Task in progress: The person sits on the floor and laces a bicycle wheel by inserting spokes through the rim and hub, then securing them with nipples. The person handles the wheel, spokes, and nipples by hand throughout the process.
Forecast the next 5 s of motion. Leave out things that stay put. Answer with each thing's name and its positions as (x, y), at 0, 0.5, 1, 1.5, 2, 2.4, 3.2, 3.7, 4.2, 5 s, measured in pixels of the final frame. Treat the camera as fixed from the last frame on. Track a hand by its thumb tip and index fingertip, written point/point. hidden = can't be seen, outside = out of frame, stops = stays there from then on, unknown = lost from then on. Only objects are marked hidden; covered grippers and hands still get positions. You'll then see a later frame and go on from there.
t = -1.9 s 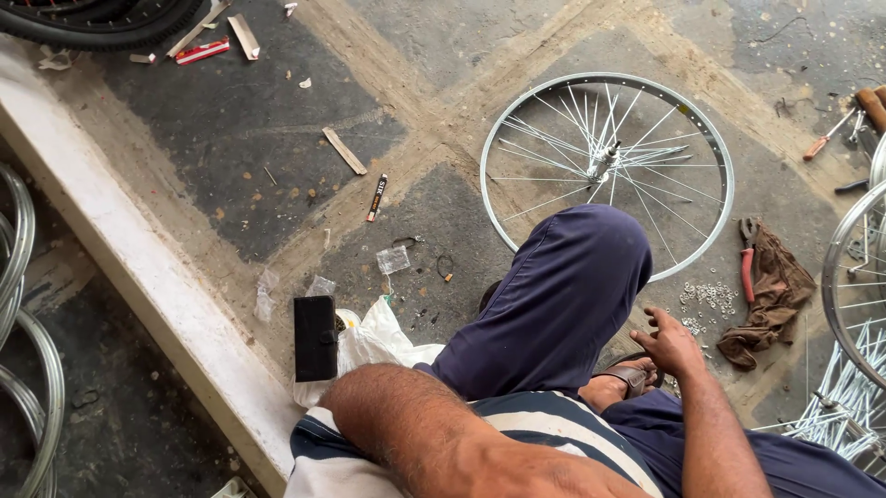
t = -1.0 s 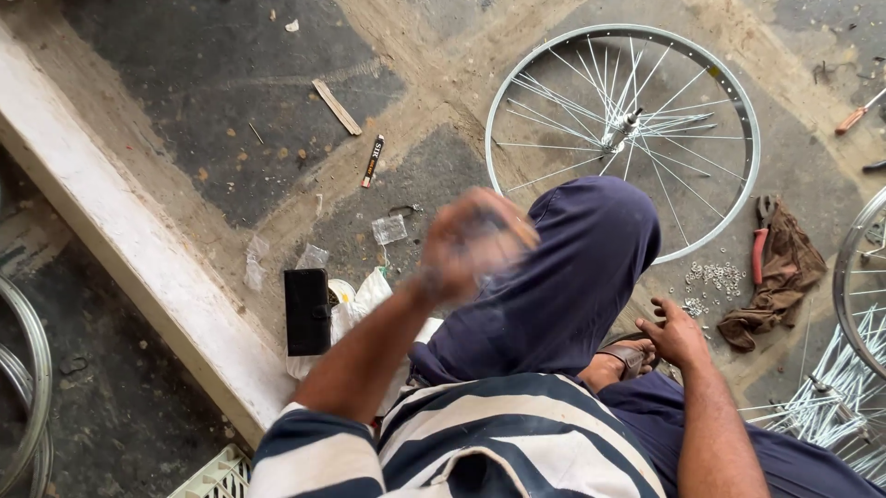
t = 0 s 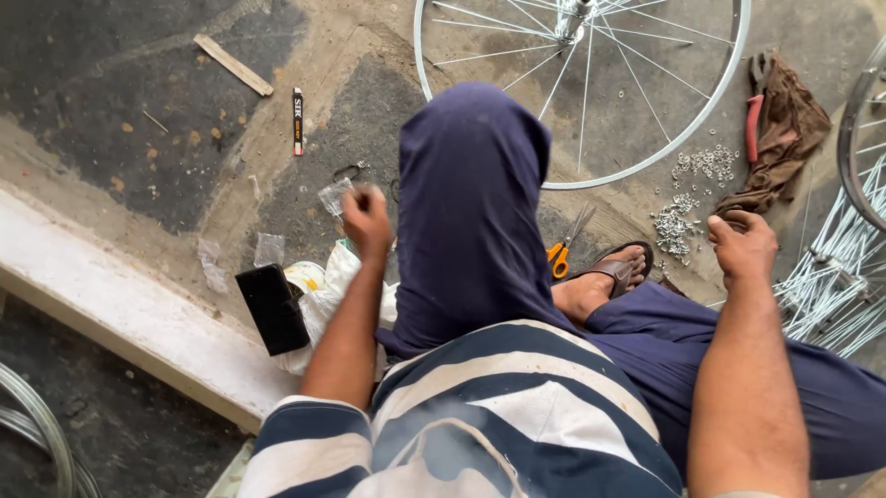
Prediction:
silver spoked bicycle wheel: (579, 30) (579, 30) (579, 30) outside (588, 21) (574, 22) (581, 24) stops
left hand: (376, 185)/(370, 189) (670, 44)/(648, 33) (592, 90)/(580, 78) (575, 93)/(540, 40) (541, 79)/(540, 41) (614, 94)/(588, 88) (562, 2)/outside (544, 12)/(527, 6) (605, 121)/(604, 135) (611, 169)/(598, 176)
right hand: (710, 218)/(725, 211) (702, 185)/(711, 179) (599, 164)/(608, 138) (575, 190)/(582, 139) (574, 209)/(574, 154) (582, 191)/(581, 182) (587, 191)/(583, 182) (593, 192)/(585, 179) (606, 185)/(598, 179) (650, 179)/(655, 166)

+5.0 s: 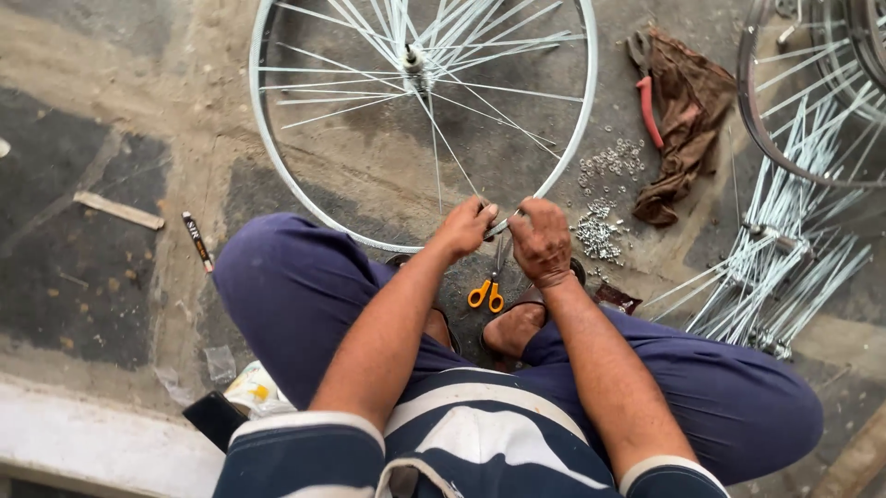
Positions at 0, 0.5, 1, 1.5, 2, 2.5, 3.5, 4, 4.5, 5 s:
silver spoked bicycle wheel: (419, 76) (426, 85) (426, 87) (427, 90) (417, 94) (420, 94) (434, 109) (429, 113) (417, 116) (412, 111)
small metal spoke nipple: hidden hidden hidden hidden hidden hidden (565, 234) (566, 223) (555, 219) (550, 219)
left hand: (495, 209)/(490, 214) (527, 214)/(526, 224) (530, 214)/(529, 223) (533, 214)/(531, 223) (524, 209)/(524, 213) (525, 199)/(529, 206) (547, 206)/(549, 219) (548, 204)/(555, 214) (543, 204)/(546, 215) (537, 201)/(541, 215)
right hand: (518, 224)/(514, 216) (601, 207)/(608, 200) (591, 209)/(602, 208) (646, 246)/(647, 240) (640, 240)/(642, 240) (636, 222)/(636, 224) (568, 234)/(573, 223) (563, 230)/(578, 220) (554, 222)/(570, 214) (547, 220)/(554, 216)

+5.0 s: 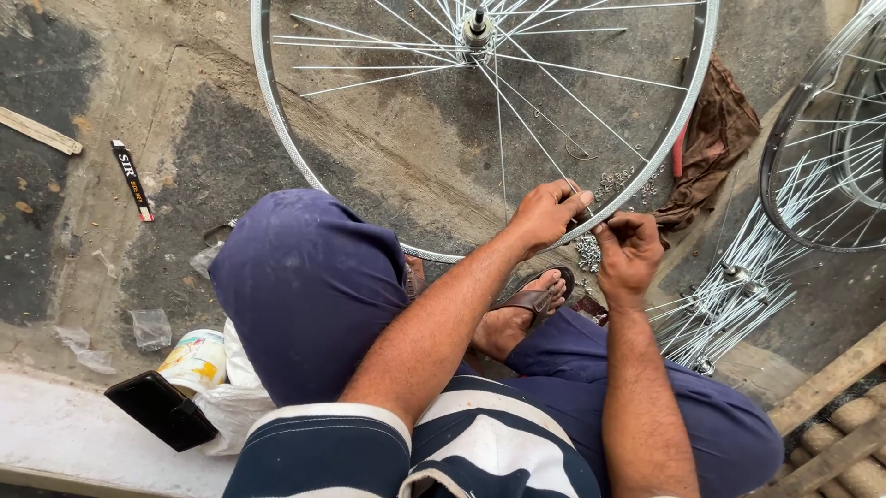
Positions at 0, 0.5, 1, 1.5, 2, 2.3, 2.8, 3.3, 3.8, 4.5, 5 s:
silver spoked bicycle wheel: (482, 48) (478, 49) (477, 51) (466, 47) (478, 24) (474, 44) (467, 48) (463, 31) (457, 15) (456, 4) (443, 18)
left hand: (588, 198)/(583, 211) (585, 201)/(581, 211) (576, 203)/(560, 197) (572, 209)/(578, 195) (581, 187)/(569, 186) (582, 196)/(566, 189) (571, 197)/(555, 191) (563, 198)/(560, 183) outside outside outside
right hand: (599, 224)/(610, 223) (598, 225)/(619, 222) (588, 220)/(594, 211) (578, 211)/(586, 198) (585, 199)/(588, 191) (578, 207)/(585, 196) (577, 211)/(585, 196) (565, 201)/(572, 181) (559, 192)/(564, 174) (552, 188)/(556, 182) (531, 212)/(541, 185)

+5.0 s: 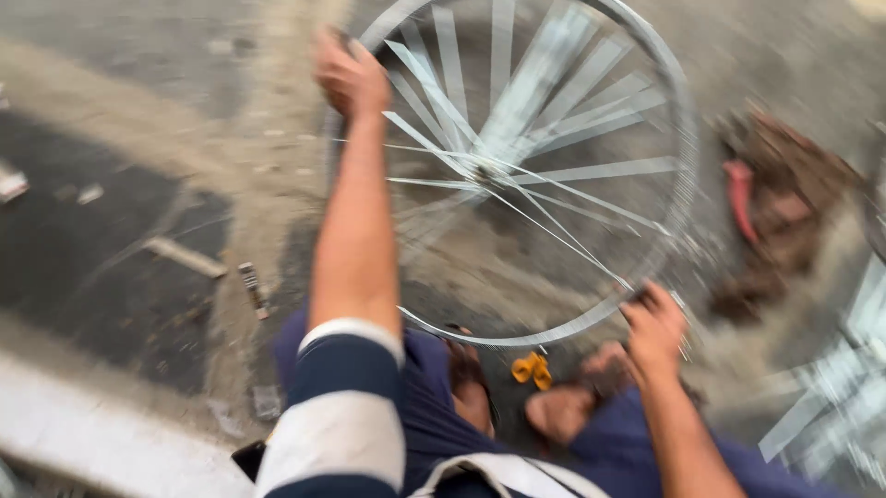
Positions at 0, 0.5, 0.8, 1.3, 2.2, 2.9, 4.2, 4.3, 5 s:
silver spoked bicycle wheel: (501, 166) (521, 182) (534, 188) (534, 193) (532, 192) (528, 187) (511, 186) stops
left hand: (352, 42)/(320, 27) (644, 295)/(649, 287) (647, 283)/(638, 279) (646, 283)/(629, 285) (647, 285)/(637, 279) (586, 308)/(587, 311) (620, 314)/(617, 309) stops
right hand: (629, 307)/(639, 278) (652, 314)/(658, 286) (653, 312)/(656, 282) (652, 319)/(661, 288) (656, 320)/(664, 288) (658, 302)/(670, 282) (733, 318)/(734, 313) (731, 330)/(732, 324) (712, 308)/(714, 307)

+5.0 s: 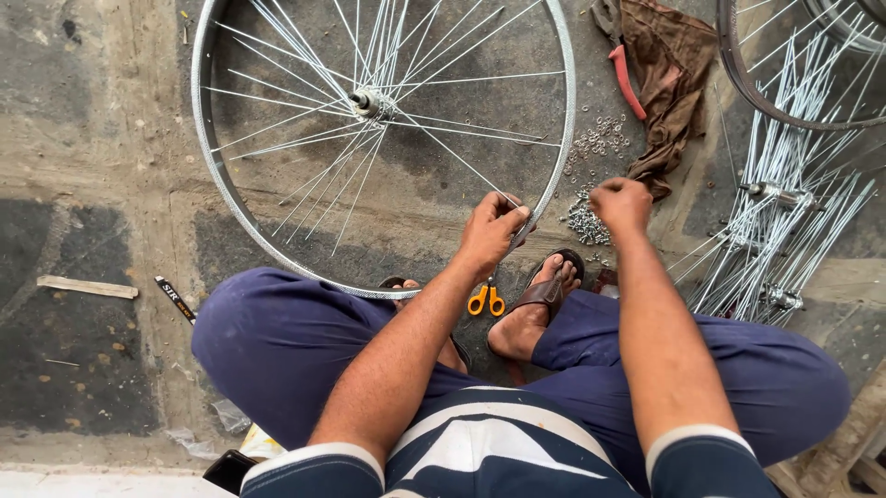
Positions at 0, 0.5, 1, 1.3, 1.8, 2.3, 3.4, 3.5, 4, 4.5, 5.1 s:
silver spoked bicycle wheel: (378, 108) (382, 113) (385, 114) (383, 117) (389, 113) (396, 106) (383, 104) (380, 104) (363, 84) (354, 73) (348, 78)
small metal spoke nipple: hidden (585, 190) (576, 214) (572, 212) (569, 216) (564, 216) hidden hidden hidden hidden hidden
left hand: (524, 209)/(519, 205) (526, 216)/(522, 212) (518, 208)/(517, 204) (518, 209)/(518, 204) (524, 206)/(524, 201) (535, 204)/(530, 201) (532, 199)/(532, 192) (535, 201)/(530, 186) (514, 185)/(496, 170) (508, 180)/(488, 164) (504, 195)/(503, 175)
right hand: (593, 190)/(594, 188) (599, 184)/(596, 182) (587, 221)/(590, 207) (583, 219)/(581, 205) (575, 221)/(578, 208) (563, 220)/(580, 204) (555, 209)/(560, 196) (554, 213)/(554, 203) (531, 197)/(533, 181) (522, 189)/(524, 176) (510, 187)/(513, 175)

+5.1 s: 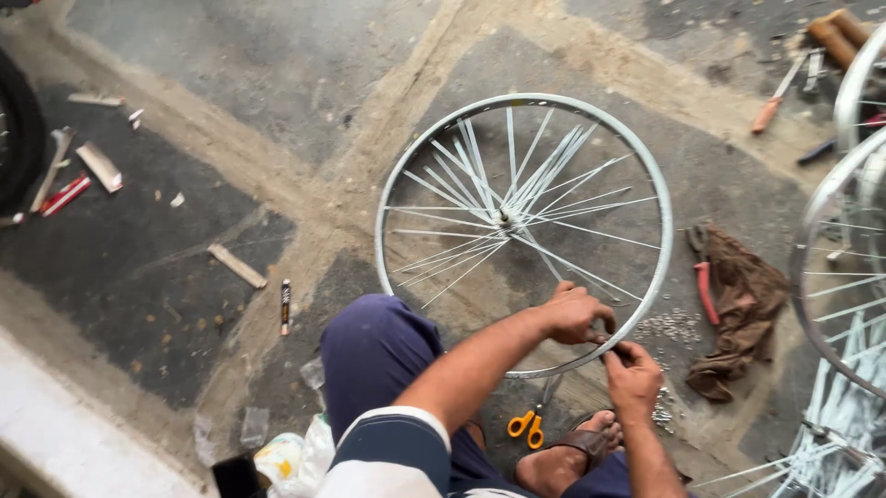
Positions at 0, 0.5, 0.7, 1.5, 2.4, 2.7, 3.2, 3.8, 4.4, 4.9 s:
silver spoked bicycle wheel: (519, 230) (516, 232) (516, 227) (524, 225) (519, 253) (516, 259) (514, 249) (513, 238) stops
left hand: (603, 345)/(606, 332) (608, 335)/(602, 331) (606, 338)/(604, 331) (616, 331)/(610, 329) (405, 185)/(383, 164) (404, 182)/(395, 161) (403, 185)/(397, 167) (407, 185)/(403, 168) stops
right hand: (608, 349)/(613, 343) (605, 350)/(615, 338) (604, 348)/(617, 328) (612, 346)/(627, 330) (604, 294)/(625, 275) (548, 208)/(554, 188) (486, 127)/(483, 110) (464, 137)/(452, 142) (457, 141)/(450, 143) (453, 151)/(452, 136)

